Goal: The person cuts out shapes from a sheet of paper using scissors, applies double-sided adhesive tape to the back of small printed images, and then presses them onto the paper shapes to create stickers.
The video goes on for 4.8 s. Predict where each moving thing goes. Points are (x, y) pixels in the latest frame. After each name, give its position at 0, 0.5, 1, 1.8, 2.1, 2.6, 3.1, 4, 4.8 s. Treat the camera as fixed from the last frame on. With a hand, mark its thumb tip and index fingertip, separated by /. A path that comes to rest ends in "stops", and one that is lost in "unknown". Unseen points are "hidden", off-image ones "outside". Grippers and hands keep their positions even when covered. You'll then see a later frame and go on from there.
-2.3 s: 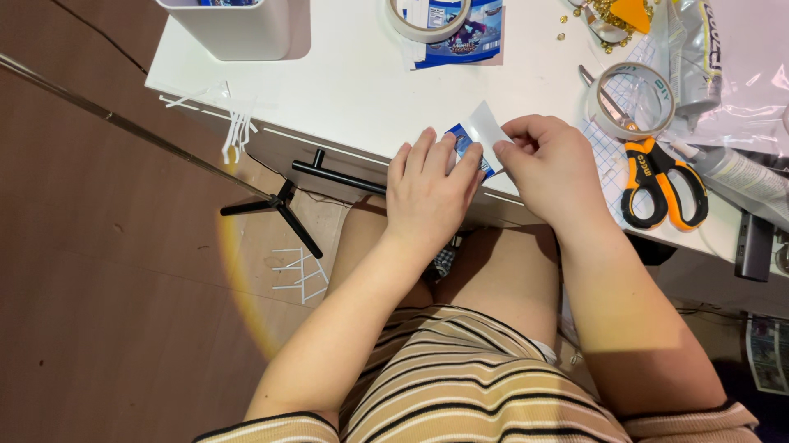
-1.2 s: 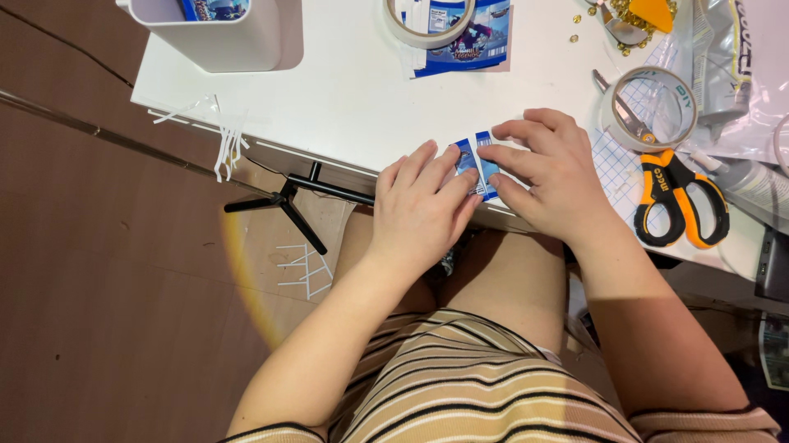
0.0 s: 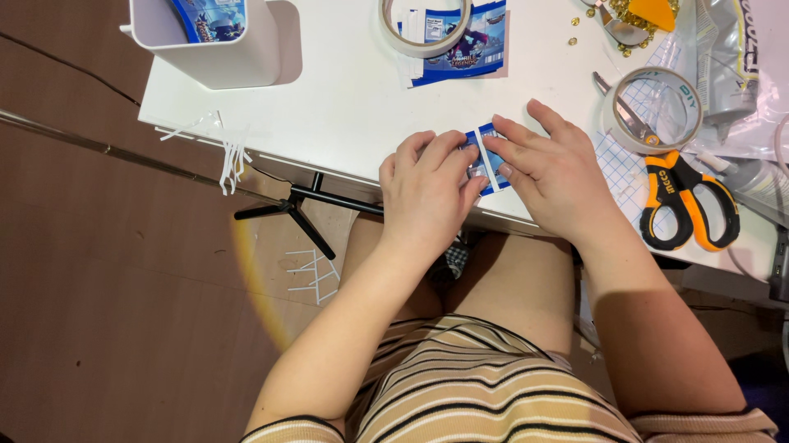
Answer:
right hand: (504, 163)/(488, 139) (503, 164)/(487, 133) (508, 163)/(489, 131) (502, 171)/(494, 132) (504, 168)/(493, 136) (502, 143)/(497, 132) (487, 116)/(499, 115) (513, 176)/(501, 145) (506, 161)/(514, 155)

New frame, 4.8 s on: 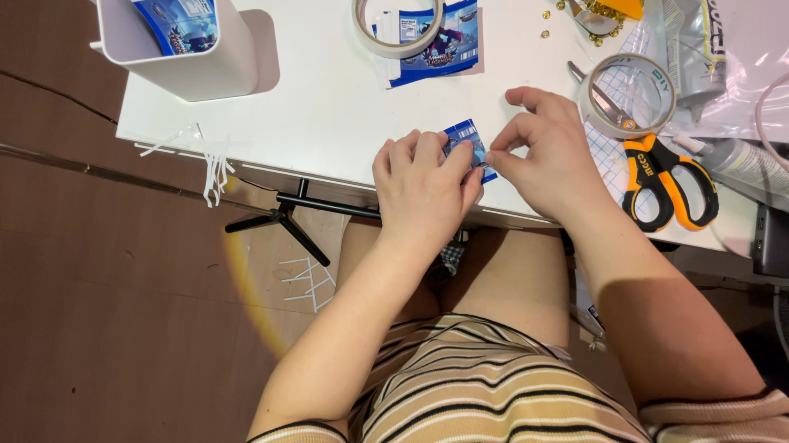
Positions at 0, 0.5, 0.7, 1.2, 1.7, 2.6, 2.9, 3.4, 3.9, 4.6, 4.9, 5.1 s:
blue printed wrapper with red figure: (471, 151) (471, 152) (470, 151) (470, 156) (507, 165) (534, 98) (534, 92) stops
blue printed wrapper with dark purple figure: (436, 43) (436, 43) (436, 43) (436, 43) (436, 43) (436, 43) (436, 43) (438, 29) (433, 16) (528, 223) (527, 220) (532, 236)
clear tape roll with DIY core: (627, 95) (627, 95) (627, 95) (627, 95) (627, 95) (647, 61) (585, 90) stops
left hand: (475, 169)/(466, 152) (475, 168)/(465, 152) (475, 167)/(466, 151) (493, 190)/(466, 148) (497, 151)/(501, 168) (500, 88)/(508, 77) (485, 73)/(487, 63) (427, 60)/(435, 61) (413, 31)/(407, 45) (483, 226)/(486, 250) (475, 229)/(494, 241) (487, 252)/(513, 238)
right hand: (489, 156)/(496, 149) (483, 132)/(496, 132) (497, 173)/(510, 171) (498, 228)/(491, 217) (549, 177)/(556, 139) (605, 113)/(615, 106) (558, 133)/(572, 106) (536, 149)/(550, 132) (533, 167)/(540, 156) (559, 190)/(551, 168) (554, 196)/(575, 158) (548, 195)/(591, 144)

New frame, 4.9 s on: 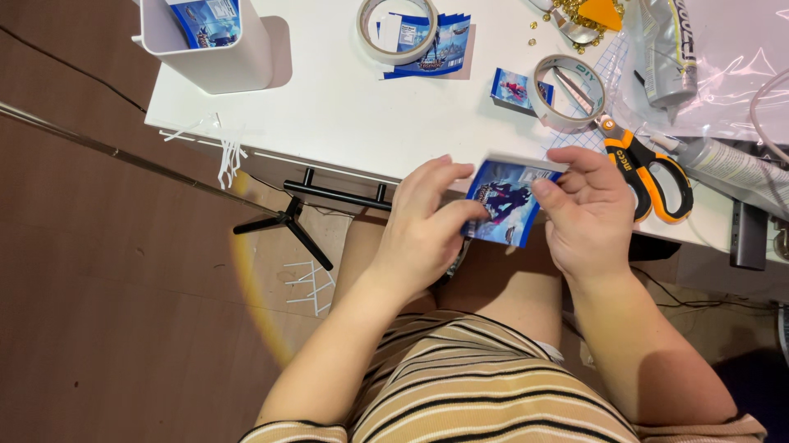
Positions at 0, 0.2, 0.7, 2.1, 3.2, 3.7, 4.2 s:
blue printed wrapper with dark purple figure: (508, 202) (511, 214) (495, 200) (483, 220) (463, 159) stops
left hand: (460, 207)/(477, 218) (469, 227)/(493, 214) (482, 229)/(487, 213) (473, 220)/(474, 212) (469, 154)/(465, 142) (469, 166)/(461, 148) (469, 169)/(461, 150)
right hand: (537, 186)/(556, 151) (530, 183)/(568, 135) (510, 217)/(515, 178) (495, 222)/(501, 210) (493, 177)/(490, 169) (481, 147)/(480, 142) (464, 125)/(484, 134)

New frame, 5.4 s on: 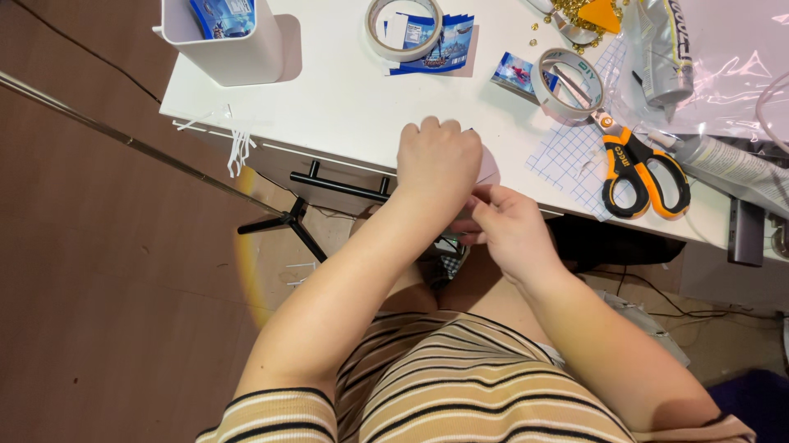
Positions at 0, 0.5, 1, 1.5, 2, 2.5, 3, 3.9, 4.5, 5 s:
blue printed wrapper with dark purple figure: (481, 166) (478, 149) (470, 153) stops
left hand: (459, 151)/(458, 150) (454, 162)/(452, 145) (464, 163)/(463, 145) (463, 163)/(462, 139) (462, 162)/(466, 142) (463, 162)/(466, 138) (464, 161)/(465, 138) (472, 158)/(468, 149) stops
right hand: (463, 197)/(461, 194) (502, 138)/(503, 124) (480, 153)/(476, 131) (479, 156)/(475, 131) (483, 157)/(477, 132) (484, 156)/(475, 128) (483, 157)/(474, 129) (483, 158)/(475, 130) (484, 131)/(489, 130) (494, 148)/(500, 149)

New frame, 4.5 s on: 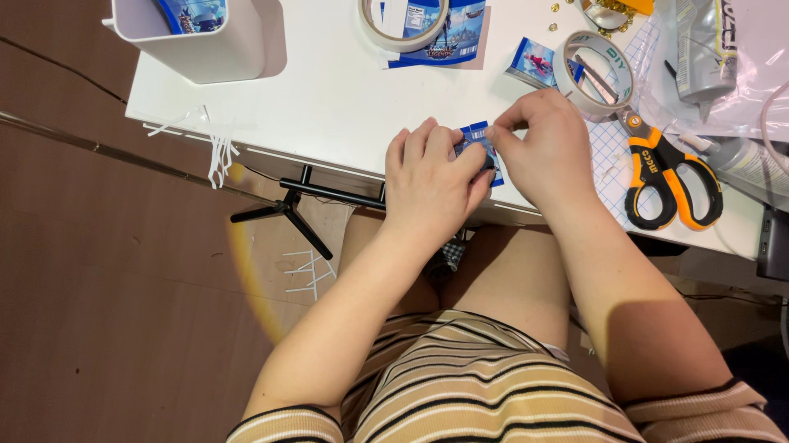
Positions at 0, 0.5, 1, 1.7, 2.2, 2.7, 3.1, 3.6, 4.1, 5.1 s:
blue printed wrapper with red figure: (541, 64) (541, 64) (541, 64) (539, 69) (523, 77) (506, 161) (475, 173) (514, 106) (538, 79) (527, 39)
blue printed wrapper with dark purple figure: (481, 154) (478, 153) (479, 154) (482, 187) (460, 169) (466, 179) (482, 201) (521, 127) (548, 92) (553, 59)
blue printed wrapper with slim dark figure: (441, 33) (441, 33) (441, 33) (441, 33) (441, 33) (441, 33) (441, 33) (441, 33) (441, 33) (446, 3)
clear tape roll with DIY core: (593, 74) (593, 74) (593, 74) (596, 64) (588, 91) (588, 91) (588, 91) (592, 78) (569, 98) (564, 69)
left hand: (487, 171)/(472, 161) (486, 169)/(470, 161) (487, 169)/(472, 160) (479, 195)/(477, 175) (457, 160)/(459, 156) (464, 170)/(455, 159) (469, 175)/(469, 155) (510, 106)/(506, 74) (522, 55)/(506, 65) (440, 24)/(428, 32)
right hand: (494, 131)/(499, 129) (505, 152)/(512, 153) (505, 161)/(514, 160) (545, 88)/(556, 63) (546, 92)/(549, 83) (526, 166)/(527, 156) (484, 221)/(489, 186) (583, 117)/(590, 104) (560, 136)/(551, 123) (547, 125)/(548, 113)

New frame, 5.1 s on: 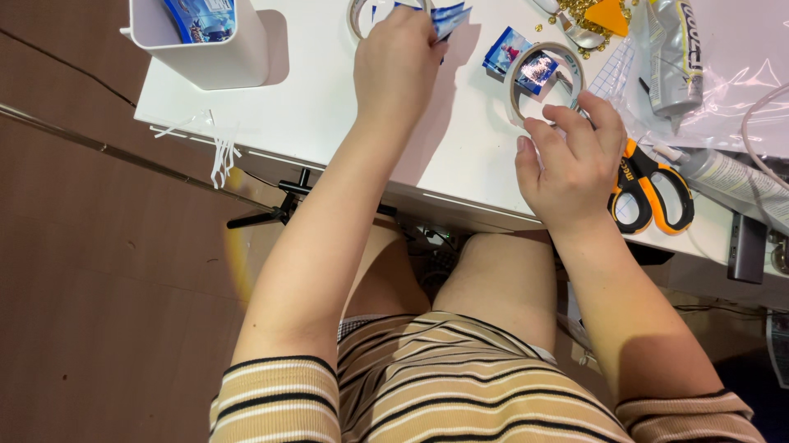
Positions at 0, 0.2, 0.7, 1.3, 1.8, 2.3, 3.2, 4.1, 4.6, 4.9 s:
blue printed wrapper with slim dark figure: (438, 22) (428, 19) (481, 155) (476, 238) (469, 237) (473, 254) (455, 176) (460, 172) (459, 173) (459, 181)
left hand: (433, 41)/(421, 48) (425, 24)/(408, 49) (447, 177)/(453, 171) (457, 243)/(470, 220) (458, 261)/(460, 228) (463, 259)/(463, 243) (462, 162)/(465, 145) (458, 171)/(456, 165) (458, 172)/(458, 166) (454, 173)/(467, 165)
right hand: (529, 134)/(530, 124) (530, 135)/(531, 126) (497, 220)/(493, 192) (498, 237)/(496, 244) (464, 282)/(479, 224) (475, 257)/(480, 245) (479, 183)/(479, 178) (466, 140)/(468, 137) (490, 192)/(491, 189) (495, 212)/(495, 203)

